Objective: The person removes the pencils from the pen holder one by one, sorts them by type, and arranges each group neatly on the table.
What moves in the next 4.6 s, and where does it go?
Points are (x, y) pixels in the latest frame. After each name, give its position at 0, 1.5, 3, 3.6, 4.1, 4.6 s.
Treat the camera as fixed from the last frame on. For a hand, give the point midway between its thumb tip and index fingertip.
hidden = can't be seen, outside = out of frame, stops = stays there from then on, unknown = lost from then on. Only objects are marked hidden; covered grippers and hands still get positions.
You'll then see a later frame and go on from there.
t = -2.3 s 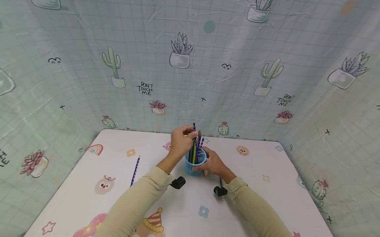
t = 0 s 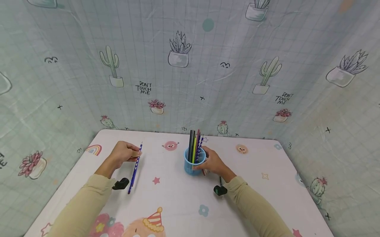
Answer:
blue dotted pencil: (137, 164) (135, 170) stops
left hand: (139, 152) (137, 163) (150, 154) (170, 152) (183, 152) (190, 154)

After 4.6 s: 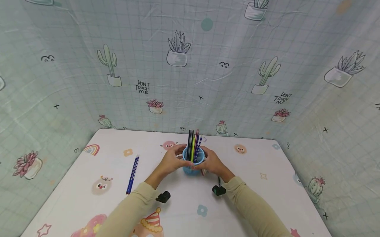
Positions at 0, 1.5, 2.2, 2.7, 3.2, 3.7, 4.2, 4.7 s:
dark pencil with white tip: (192, 145) (192, 145) (192, 145) (192, 145) (191, 145) (192, 138) (202, 127) (219, 131)
right hand: (191, 158) (197, 153) (201, 136) (192, 130) (189, 130) (194, 117) (206, 103) (218, 107)

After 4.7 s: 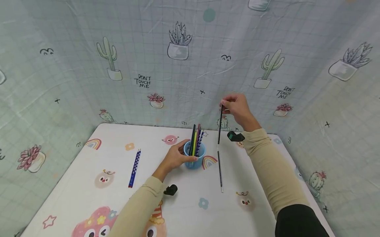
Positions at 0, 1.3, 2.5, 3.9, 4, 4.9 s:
dark pencil with white tip: (220, 126) (229, 147) (228, 158) (224, 171) (224, 171) (223, 167)
right hand: (220, 102) (226, 124) (224, 138) (221, 149) stops

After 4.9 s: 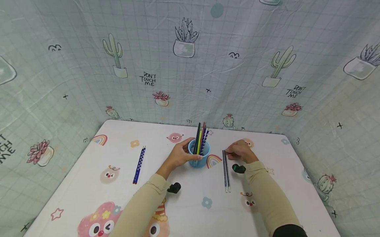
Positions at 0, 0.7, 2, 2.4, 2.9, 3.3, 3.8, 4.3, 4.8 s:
left hand: (198, 148) (198, 148) (198, 149) (198, 148) (198, 148) (196, 147) (194, 135) (205, 138) (210, 141)
right hand: (226, 151) (220, 147) (200, 151) (197, 152) (197, 152) (197, 152) (197, 152) (197, 152) (198, 149)

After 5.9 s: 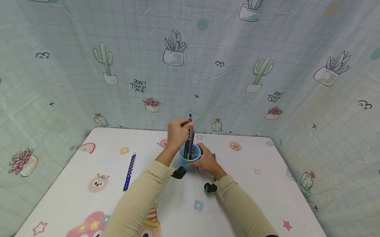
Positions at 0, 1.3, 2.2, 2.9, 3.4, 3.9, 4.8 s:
blue dotted pencil: (190, 133) (152, 150) (136, 165) (134, 166) (134, 168) stops
left hand: (190, 122) (153, 138) (137, 152) (135, 157) (135, 159) (134, 162) (134, 157)

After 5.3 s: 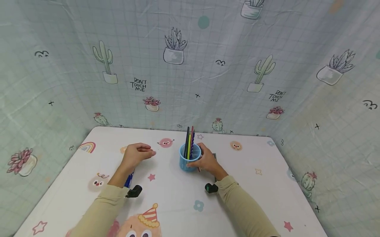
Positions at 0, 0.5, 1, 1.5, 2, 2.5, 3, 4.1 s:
dark striped pencil: (187, 143) (187, 143) (187, 143) (187, 143) (187, 143) (187, 143) (187, 143) (189, 128)
left hand: (151, 150) (171, 151) (184, 150) (189, 150) stops
right hand: (189, 156) (189, 156) (189, 156) (189, 155) (188, 155) (192, 148) (190, 126) (194, 109)

